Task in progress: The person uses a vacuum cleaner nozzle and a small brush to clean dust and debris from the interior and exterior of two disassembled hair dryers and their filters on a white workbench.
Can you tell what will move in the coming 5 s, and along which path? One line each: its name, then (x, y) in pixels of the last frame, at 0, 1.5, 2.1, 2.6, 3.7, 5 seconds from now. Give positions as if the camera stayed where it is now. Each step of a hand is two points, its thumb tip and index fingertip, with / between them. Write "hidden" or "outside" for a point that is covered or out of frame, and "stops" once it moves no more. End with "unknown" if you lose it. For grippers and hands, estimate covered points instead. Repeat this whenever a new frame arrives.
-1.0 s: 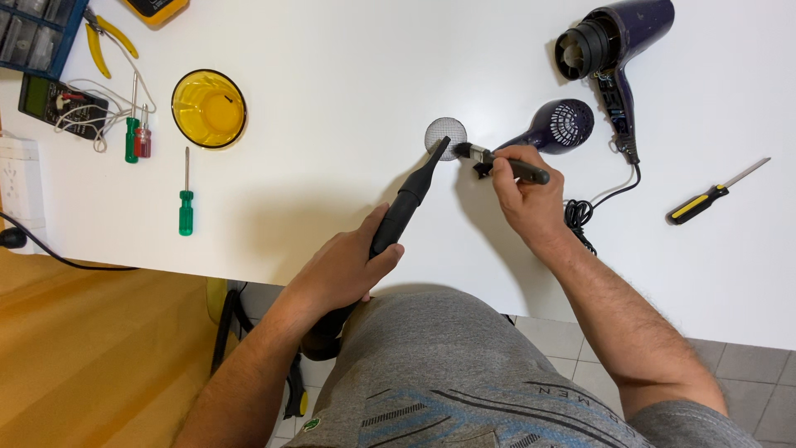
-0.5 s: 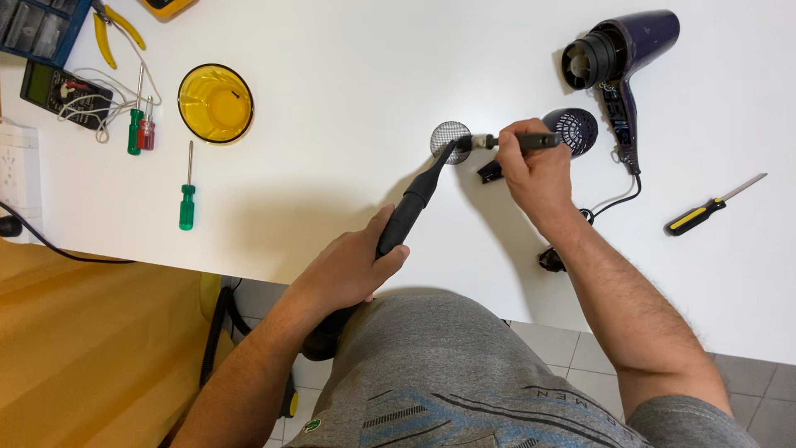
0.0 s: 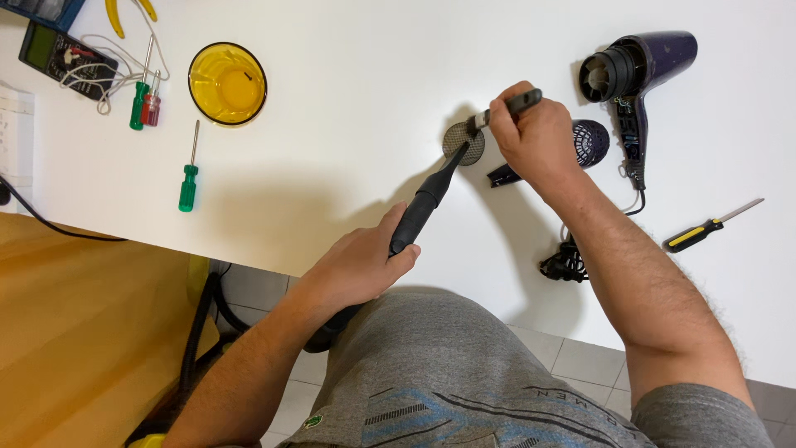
black vacuum nozzle: (420, 209) (435, 208) (438, 206) (439, 202) (433, 180) (449, 183)
small black brush: (504, 109) (492, 227) (492, 209) (488, 224) (488, 176) (498, 192)
purple hair dryer back cover with grille: (575, 148) (575, 148) (575, 148) (575, 148) (557, 147) (578, 141)
left hand: (411, 251)/(398, 208) (431, 254)/(409, 210) (432, 253)/(410, 208) (429, 251)/(408, 207) (422, 230)/(414, 185) (441, 234)/(419, 191)
right hand: (500, 102)/(502, 114) (489, 240)/(484, 226) (493, 233)/(486, 219) (489, 233)/(500, 232) (492, 187)/(478, 176) (499, 157)/(517, 118)

